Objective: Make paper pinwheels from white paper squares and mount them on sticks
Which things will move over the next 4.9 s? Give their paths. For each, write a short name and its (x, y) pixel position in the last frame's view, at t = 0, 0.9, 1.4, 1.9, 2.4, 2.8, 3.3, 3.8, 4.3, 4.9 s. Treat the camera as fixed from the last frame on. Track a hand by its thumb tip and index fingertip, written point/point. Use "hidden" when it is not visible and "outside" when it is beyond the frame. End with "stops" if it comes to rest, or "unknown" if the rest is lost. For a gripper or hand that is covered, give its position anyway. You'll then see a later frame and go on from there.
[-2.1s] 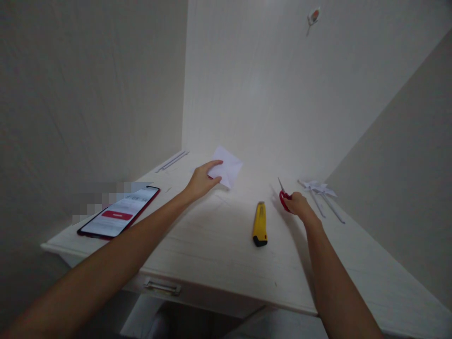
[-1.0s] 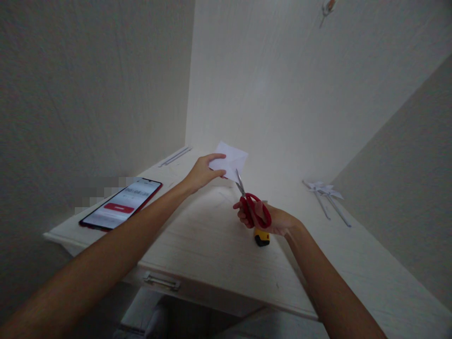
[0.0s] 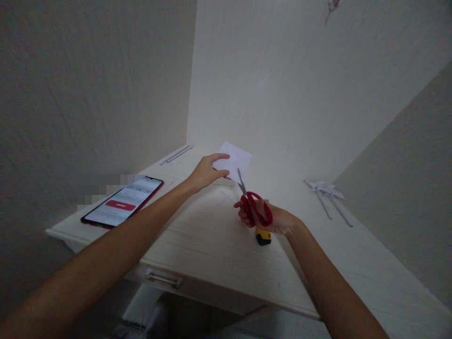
white creased paper square: (232, 161) (232, 161) (231, 161) (231, 161) (231, 161) (231, 161) (230, 162) (227, 167) (239, 189) (245, 175)
red-handled scissors: (249, 199) (248, 197) (247, 197) (247, 197) (247, 196) (246, 195) (246, 195) (260, 186) (267, 184) (275, 181)
left hand: (229, 173)/(230, 157) (229, 172)/(230, 156) (227, 172)/(228, 156) (227, 172)/(228, 156) (227, 172)/(228, 156) (227, 172)/(228, 156) (227, 172)/(228, 156) (224, 176)/(227, 162) (228, 194)/(236, 186) (237, 185)/(239, 177)
right hand: (259, 200)/(241, 208) (255, 193)/(243, 209) (254, 192)/(242, 208) (246, 193)/(244, 208) (246, 192)/(244, 209) (245, 192)/(244, 209) (246, 192)/(244, 210) (256, 183)/(254, 198) (251, 190)/(261, 188) (258, 183)/(266, 183)

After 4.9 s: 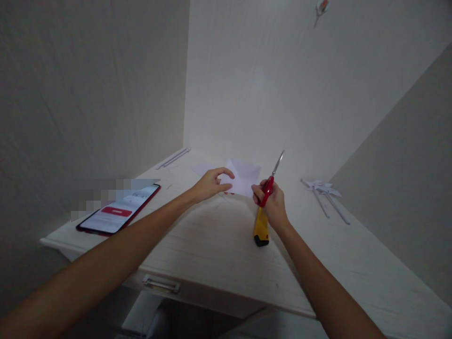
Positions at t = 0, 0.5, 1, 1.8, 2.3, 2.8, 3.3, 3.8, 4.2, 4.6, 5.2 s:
white creased paper square: (241, 177) (225, 164) (223, 163) (227, 169) stops
red-handled scissors: (270, 182) (256, 185) (250, 197) (245, 203) stops
left hand: (234, 187)/(235, 179) (220, 174)/(222, 163) (216, 171)/(220, 162) (220, 176)/(225, 168) stops
right hand: (254, 184)/(262, 184) (248, 193)/(252, 188) (255, 198)/(243, 207) (252, 205)/(237, 214) (253, 205)/(237, 214) (252, 206)/(237, 214) (253, 205)/(237, 214) (252, 205)/(237, 214) (252, 205)/(236, 214) (249, 207)/(238, 214) (251, 198)/(238, 214)

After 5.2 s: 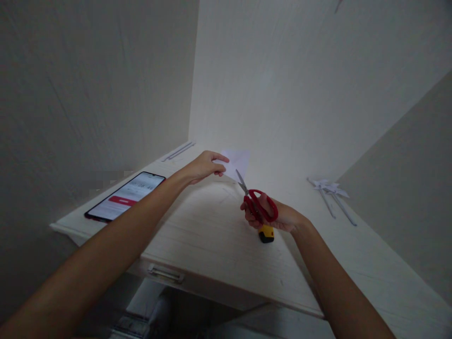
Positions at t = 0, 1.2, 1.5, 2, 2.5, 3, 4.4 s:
white creased paper square: (233, 164) (232, 164) (232, 164) (232, 164) (230, 164) (237, 185) (232, 156)
red-handled scissors: (251, 197) (251, 195) (251, 195) (250, 195) (257, 198) (269, 182) (260, 179)
left hand: (226, 171)/(230, 163) (225, 171)/(229, 163) (224, 171)/(229, 163) (224, 171)/(229, 163) (222, 170)/(227, 162) (232, 185)/(239, 173) (228, 164)/(230, 155)
right hand: (259, 193)/(244, 210) (248, 190)/(248, 207) (247, 190)/(249, 207) (248, 192)/(250, 208) (253, 196)/(258, 212) (254, 186)/(262, 187) (251, 191)/(257, 180)

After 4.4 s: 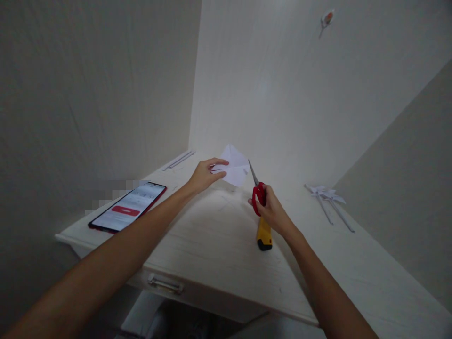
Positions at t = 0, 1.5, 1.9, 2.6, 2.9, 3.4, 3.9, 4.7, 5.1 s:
red-handled scissors: (258, 187) (247, 204) (247, 203) (247, 202) stops
right hand: (249, 199)/(255, 189) (264, 203)/(241, 217) (264, 199)/(240, 216) (260, 194)/(243, 214) (258, 194)/(245, 212) (256, 194)/(246, 212) (249, 196)/(247, 213) stops

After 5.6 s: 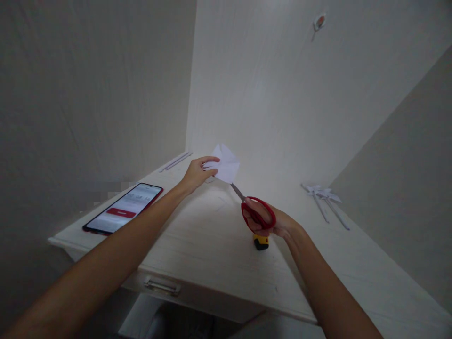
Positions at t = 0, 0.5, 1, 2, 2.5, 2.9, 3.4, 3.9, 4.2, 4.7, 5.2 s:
white creased paper square: (222, 164) (233, 185) (240, 184) (228, 164) (224, 162) (223, 162) (230, 169) stops
red-handled scissors: (248, 204) (271, 186) (267, 186) (252, 192) (242, 203) stops
left hand: (219, 171)/(220, 161) (225, 187)/(232, 179) (235, 186)/(226, 162) (216, 171)/(220, 166) (215, 169)/(216, 160) (214, 167)/(214, 160) (221, 174)/(222, 167) stops
right hand: (247, 199)/(249, 217) (254, 190)/(262, 190) (251, 193)/(260, 192) (248, 198)/(248, 199) (231, 214)/(237, 211) (240, 208)/(235, 213) (245, 202)/(232, 213) (245, 202)/(233, 212) (244, 203)/(232, 212) stops

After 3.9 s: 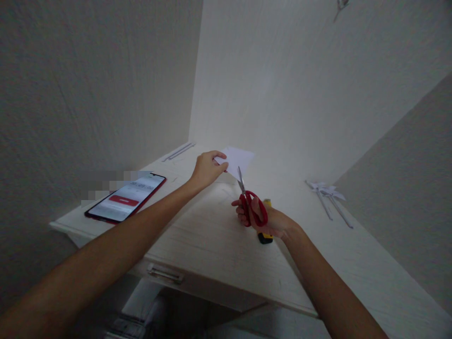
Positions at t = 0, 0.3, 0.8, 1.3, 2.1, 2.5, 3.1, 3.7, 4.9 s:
red-handled scissors: (246, 197) (246, 196) (247, 197) (246, 197) (246, 197) (245, 196) (245, 196) (246, 195) (269, 189)
right hand: (252, 196)/(238, 206) (251, 196)/(237, 205) (250, 197)/(237, 205) (248, 198)/(236, 206) (252, 196)/(235, 205) (252, 191)/(239, 206) (246, 191)/(240, 207) (245, 191)/(244, 207) (266, 189)/(267, 201)

